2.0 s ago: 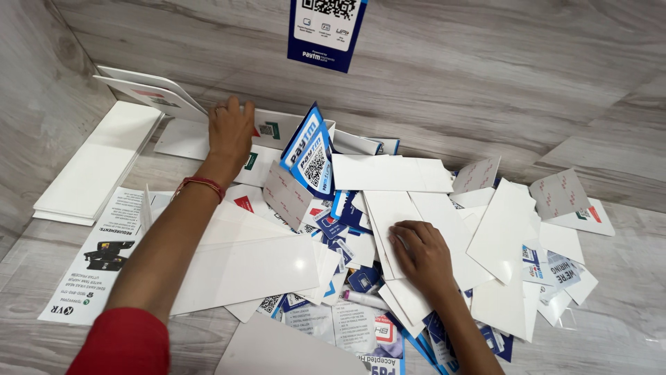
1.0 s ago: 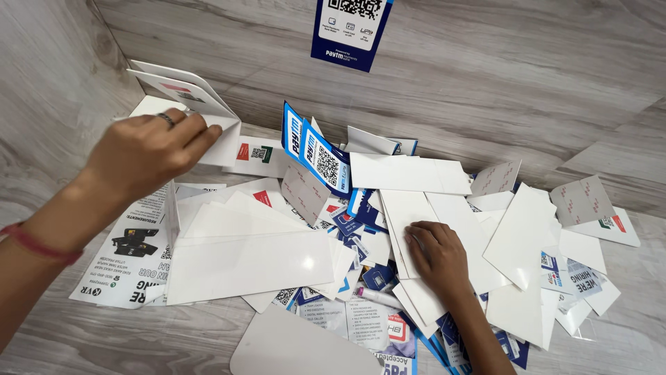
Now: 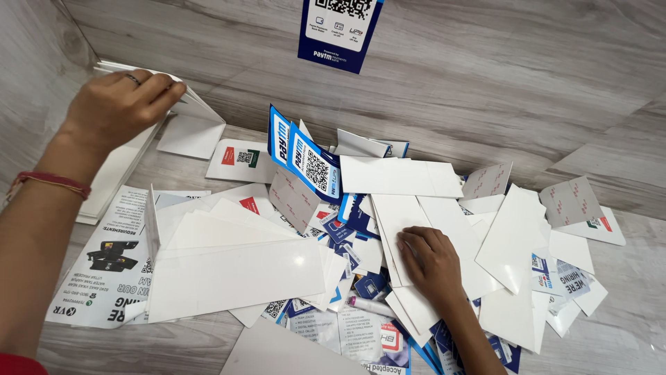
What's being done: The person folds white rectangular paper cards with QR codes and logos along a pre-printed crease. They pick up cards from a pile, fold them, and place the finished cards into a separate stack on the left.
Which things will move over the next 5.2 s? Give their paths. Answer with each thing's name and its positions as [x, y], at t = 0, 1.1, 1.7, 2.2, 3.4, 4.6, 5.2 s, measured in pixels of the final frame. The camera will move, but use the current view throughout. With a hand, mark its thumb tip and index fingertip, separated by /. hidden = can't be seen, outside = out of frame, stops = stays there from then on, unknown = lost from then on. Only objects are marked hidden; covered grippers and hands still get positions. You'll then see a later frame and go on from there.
white folded QR stand card: [243, 160] [263, 160] [277, 106] [178, 130] [168, 103] stops
left hand: [168, 96]/[176, 87] [246, 179]/[245, 156] [241, 136]/[260, 114] [165, 117]/[158, 102] [194, 136]/[128, 104] [224, 167]/[194, 146] [178, 219]/[156, 175]

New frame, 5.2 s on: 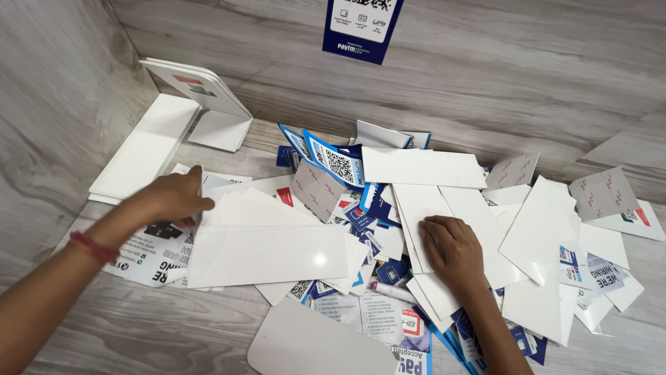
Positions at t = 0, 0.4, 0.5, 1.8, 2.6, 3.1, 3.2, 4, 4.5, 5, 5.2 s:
white folded QR stand card: [255, 190] [257, 178] [269, 180] [202, 90] [203, 81] [203, 81] [203, 81] [203, 81] hidden hidden hidden
white folded QR stand card: [316, 191] [316, 191] [316, 191] [316, 191] [316, 191] [320, 214] [282, 208] [217, 115] [207, 121] [201, 97] [199, 92]
fanned bunch of white sheets: [271, 245] [263, 255] [258, 266] [266, 288] stops
left hand: [209, 202]/[190, 161] [199, 196]/[204, 148] [201, 183]/[206, 135] [225, 130]/[197, 139] [295, 200]/[290, 189] [283, 186]/[292, 187] [240, 184]/[255, 177] [180, 174]/[188, 161] [182, 165]/[199, 155] [215, 144]/[214, 121] [241, 145]/[226, 118]

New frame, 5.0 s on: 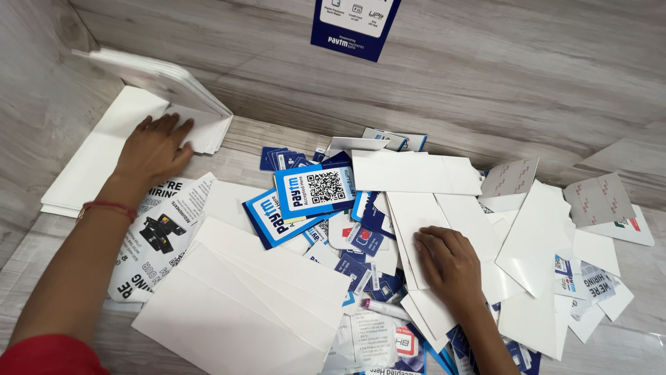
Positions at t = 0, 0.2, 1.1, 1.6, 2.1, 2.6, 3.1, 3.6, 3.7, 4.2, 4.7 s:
white folded QR stand card: [375, 150] [375, 150] [375, 150] [399, 145] [423, 163] [288, 185] [162, 131] [177, 113] [185, 113] [191, 118] [191, 118]
bunch of blue Paytm QR stickers: [315, 190] [315, 190] [315, 190] [309, 159] [341, 204] [327, 195] [327, 195] [327, 195] [327, 195] [326, 205] [356, 287]
left hand: [190, 146]/[189, 119] [220, 146]/[202, 115] [348, 179]/[328, 156] [346, 124]/[359, 117] [333, 140]/[339, 130] [276, 203]/[247, 178] [197, 191]/[156, 179] [194, 198]/[164, 180] [194, 199]/[165, 181] [195, 196]/[177, 179] [275, 235]/[271, 195]
right hand: [420, 246]/[418, 236] [418, 245]/[416, 235] [419, 248]/[418, 238] [423, 253]/[423, 244] [423, 245]/[441, 221] [359, 208]/[355, 205] [132, 137]/[129, 124] [127, 101]/[122, 82] [137, 123]/[116, 97] [343, 224]/[367, 186] [413, 298]/[411, 283]

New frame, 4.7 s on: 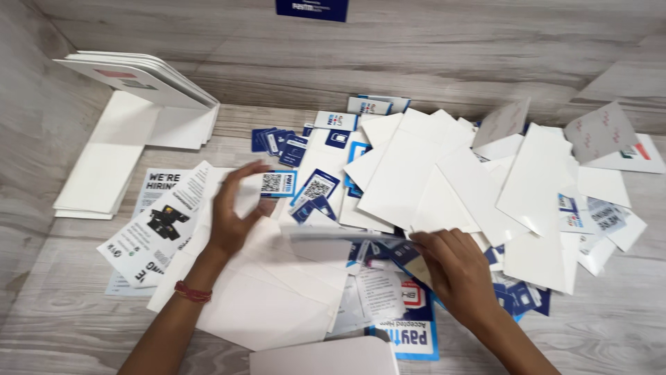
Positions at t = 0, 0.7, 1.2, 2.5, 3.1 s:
bunch of blue Paytm QR stickers: [359, 246] [401, 268] [371, 218] [361, 205] [365, 206]
left hand: [274, 208]/[264, 170] [358, 252]/[366, 237] [330, 219]/[328, 208] stops
right hand: [417, 249]/[413, 235] [445, 278]/[449, 252] [494, 269]/[495, 263] [429, 357]/[442, 319] [420, 366]/[419, 331]

